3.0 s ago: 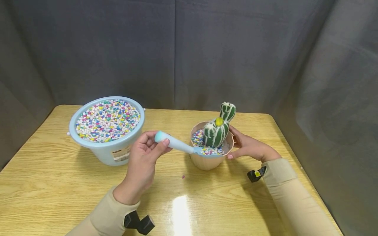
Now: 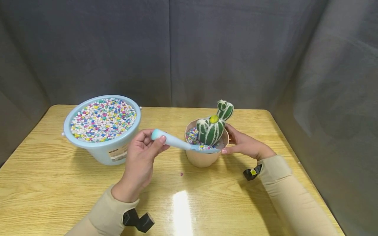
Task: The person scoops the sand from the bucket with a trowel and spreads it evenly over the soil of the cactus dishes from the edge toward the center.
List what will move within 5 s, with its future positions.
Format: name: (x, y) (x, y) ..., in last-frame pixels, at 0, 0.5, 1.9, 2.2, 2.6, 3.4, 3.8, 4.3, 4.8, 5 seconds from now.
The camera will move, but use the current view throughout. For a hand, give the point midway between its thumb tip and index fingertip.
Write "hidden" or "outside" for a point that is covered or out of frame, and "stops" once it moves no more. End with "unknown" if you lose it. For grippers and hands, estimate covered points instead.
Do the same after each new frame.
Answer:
light blue plastic trowel: (186, 146) (188, 146) (180, 143) (179, 145) (188, 145) (188, 143) (190, 141) (187, 141) (179, 140) (174, 141)
left hand: (166, 135) (167, 135) (155, 133) (155, 133) (164, 132) (162, 133) (162, 133) (161, 132) (155, 130) (149, 131)

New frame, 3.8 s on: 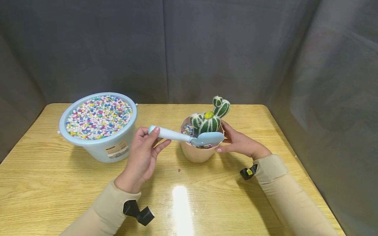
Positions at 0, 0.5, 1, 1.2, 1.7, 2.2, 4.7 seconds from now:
light blue plastic trowel: (186, 138) (184, 137) (176, 137) (170, 138) (167, 138) (159, 134) hidden
left hand: (159, 130) (157, 129) (151, 127) (145, 128) (142, 128) (133, 125) unknown
right hand: (215, 132) (212, 131) (211, 131) (212, 131) (207, 130) (211, 127) (211, 125)

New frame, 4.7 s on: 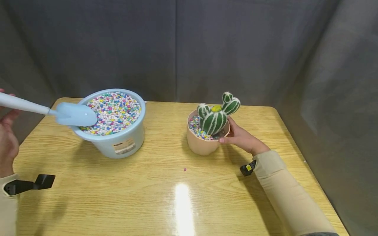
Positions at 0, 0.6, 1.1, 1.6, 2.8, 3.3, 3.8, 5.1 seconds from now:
light blue plastic trowel: hidden (52, 101) (69, 107) (79, 113) (67, 107) (72, 112) (75, 113) (154, 123)

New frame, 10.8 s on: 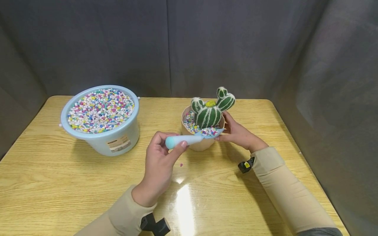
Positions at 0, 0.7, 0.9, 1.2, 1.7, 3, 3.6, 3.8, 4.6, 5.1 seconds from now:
light blue plastic trowel: (196, 139) (197, 139) (198, 139) (199, 141) (198, 140) (198, 136) (200, 134) (199, 135) (198, 139) (182, 136)
left hand: (184, 140) (185, 141) (186, 139) (189, 143) (187, 142) (183, 136) (184, 138) (184, 138) (181, 139) (163, 133)

